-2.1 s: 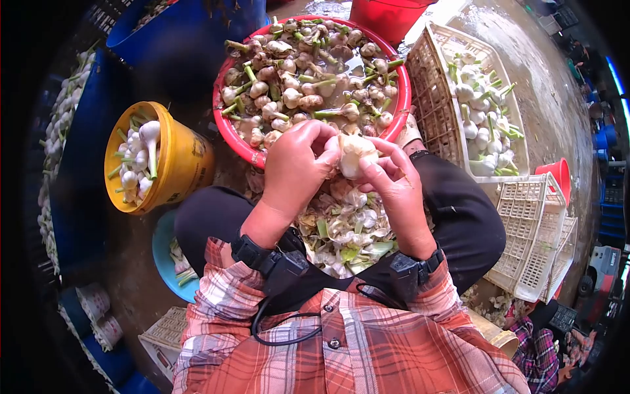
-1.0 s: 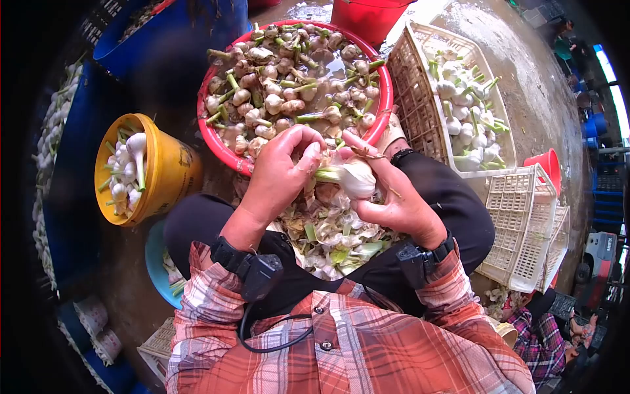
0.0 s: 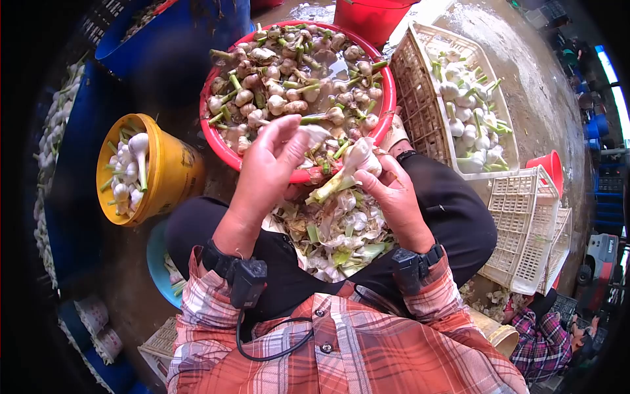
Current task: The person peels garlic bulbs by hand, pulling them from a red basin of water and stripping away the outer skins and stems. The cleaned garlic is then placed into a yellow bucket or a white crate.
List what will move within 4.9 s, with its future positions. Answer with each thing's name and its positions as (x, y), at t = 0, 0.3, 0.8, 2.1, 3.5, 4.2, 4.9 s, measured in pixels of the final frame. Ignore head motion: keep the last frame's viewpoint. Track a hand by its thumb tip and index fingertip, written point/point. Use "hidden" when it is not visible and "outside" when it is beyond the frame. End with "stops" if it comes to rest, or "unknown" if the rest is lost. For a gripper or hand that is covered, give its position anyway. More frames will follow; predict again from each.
garlic bulb with green stem: (362, 163) (355, 153) (353, 160) outside hidden hidden hidden
large purple-tinged garlic bulb: hidden hidden hidden hidden (323, 119) (345, 167) (370, 167)
left hand: (305, 134)/(301, 120) (330, 159)/(328, 149) (325, 147)/(339, 150) (322, 169)/(326, 154) (342, 137)/(314, 94) (329, 160)/(325, 150) (330, 164)/(331, 149)
right hand: (362, 169)/(360, 146) (347, 162)/(352, 137) (372, 144)/(337, 176) (338, 25)/(340, 23) (357, 125)/(359, 116) (344, 179)/(351, 148) (355, 185)/(377, 136)

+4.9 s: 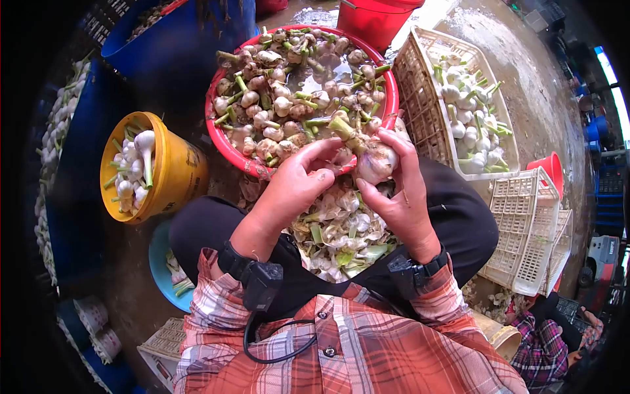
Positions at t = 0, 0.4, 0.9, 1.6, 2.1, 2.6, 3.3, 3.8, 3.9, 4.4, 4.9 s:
large purple-tinged garlic bulb: (376, 164) (348, 170) (358, 169) (376, 156) (381, 137) (354, 161) (354, 158) (358, 181) (389, 153) (381, 128) outside
left hand: (338, 161)/(338, 147) (329, 150)/(338, 140) (340, 150)/(346, 143) (344, 147)/(348, 138) (293, 120)/(295, 112) (340, 156)/(339, 148) (309, 141)/(303, 135) (331, 147)/(331, 143) (339, 190)/(342, 181) (335, 153)/(347, 151) (334, 174)/(340, 159)
right hand: (362, 181)/(383, 134) (350, 181)/(348, 141) (347, 185)/(369, 133) (413, 137)/(355, 142) (397, 141)/(400, 135) (362, 181)/(363, 160) (377, 186)/(368, 175) (388, 202)/(386, 195) (415, 180)/(420, 162) (410, 137)/(402, 131) (369, 28)/(366, 29)

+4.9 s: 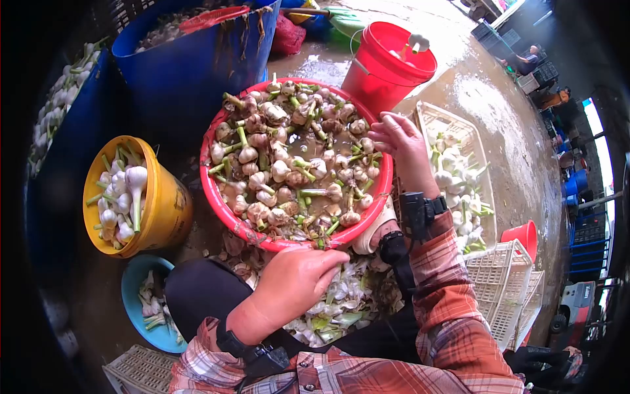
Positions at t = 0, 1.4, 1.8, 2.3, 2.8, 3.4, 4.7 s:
garlic bulb with green stem: hidden (349, 263) (359, 276) (351, 282) (361, 272) (351, 251) (382, 263)
left hand: (336, 273)/(343, 259) (334, 254)/(333, 249) (349, 256)/(347, 245) (343, 265)/(356, 252) (351, 251)/(357, 242) (335, 239)/(338, 225) (327, 242)/(319, 221)
right hand: (389, 119)/(383, 115) (349, 273)/(355, 252) (364, 294)/(364, 271) (361, 293)/(353, 283) (353, 296)/(373, 244) (367, 257)/(376, 247) (409, 276)/(412, 257)

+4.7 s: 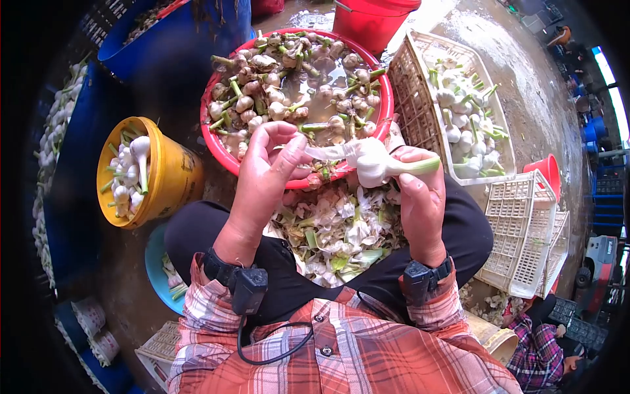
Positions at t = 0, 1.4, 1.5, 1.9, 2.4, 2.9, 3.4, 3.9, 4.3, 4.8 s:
garlic bulb with green stem: (370, 162) (352, 147) (362, 113) outside hidden hidden hidden hidden hidden hidden
garlic bulb with thick green stem: hidden hidden hidden hidden (296, 63) (303, 137) (332, 166) (349, 159) (348, 174) (353, 175)
left hand: (305, 142)/(300, 129) (331, 167)/(328, 158) (351, 197)/(345, 192) (304, 155)/(305, 145) (261, 129)/(265, 113) (277, 132)/(277, 117) (311, 149)/(309, 147) (329, 167)/(334, 147) (330, 171)/(333, 160) (321, 154)/(320, 141)
right hand: (405, 177)/(406, 155) (384, 147)/(374, 133) (388, 113)/(377, 101) (332, 17)/(330, 15) (288, 71)/(284, 63) (305, 150)/(306, 122) (335, 178)/(337, 144) (341, 176)/(358, 143) (343, 182)/(348, 158) (351, 188)/(352, 147)

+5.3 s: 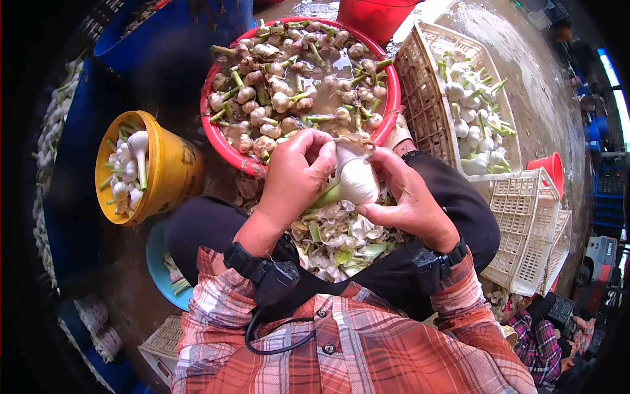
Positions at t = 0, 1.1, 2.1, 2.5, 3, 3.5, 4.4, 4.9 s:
garlic bulb with thick green stem: (357, 179) (366, 143) (353, 155) (398, 26) hidden hidden hidden hidden
pale garlic bulb with green stem: (265, 51) (265, 51) (265, 51) (265, 51) (264, 49) (324, 89) (355, 144) (350, 152)
left hand: (335, 146)/(331, 149) (332, 147)/(339, 135) (330, 151)/(334, 151) (348, 212)/(340, 204) (253, 113)/(263, 109) (278, 102)/(278, 96) (324, 138)/(332, 135) (326, 143)/(335, 133)
right hand: (362, 208)/(363, 148) (389, 152)/(377, 125) (377, 171)/(381, 151) (430, 36)/(414, 37) (260, 49)/(261, 29) (305, 104)/(321, 73) (345, 170)/(371, 121) (363, 146)/(367, 129)

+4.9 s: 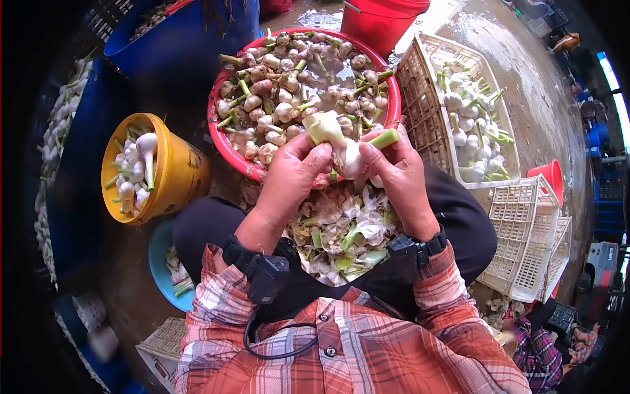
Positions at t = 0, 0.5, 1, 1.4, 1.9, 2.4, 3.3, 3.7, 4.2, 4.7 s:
pale garlic bulb with green stem: (351, 159) (364, 160) (373, 163) (367, 168) (374, 178) (353, 161) (393, 154) (371, 183) (373, 170) hidden
left hand: (329, 149)/(338, 140) (351, 169)/(344, 141) (313, 157)/(319, 126) (342, 171)/(341, 161) (361, 198)/(358, 163) (364, 186)/(355, 133) (338, 181)/(329, 175) (357, 192)/(353, 175) (379, 195)/(385, 144) (342, 177)/(342, 173)
right hand: (364, 153)/(368, 137) (374, 177)/(377, 158) (385, 184)/(387, 169) (378, 198)/(367, 183) (401, 178)/(401, 159) (385, 161)/(380, 151) (412, 161)/(419, 147) (382, 177)/(387, 167) (398, 164)/(389, 169) (354, 124)/(351, 121)

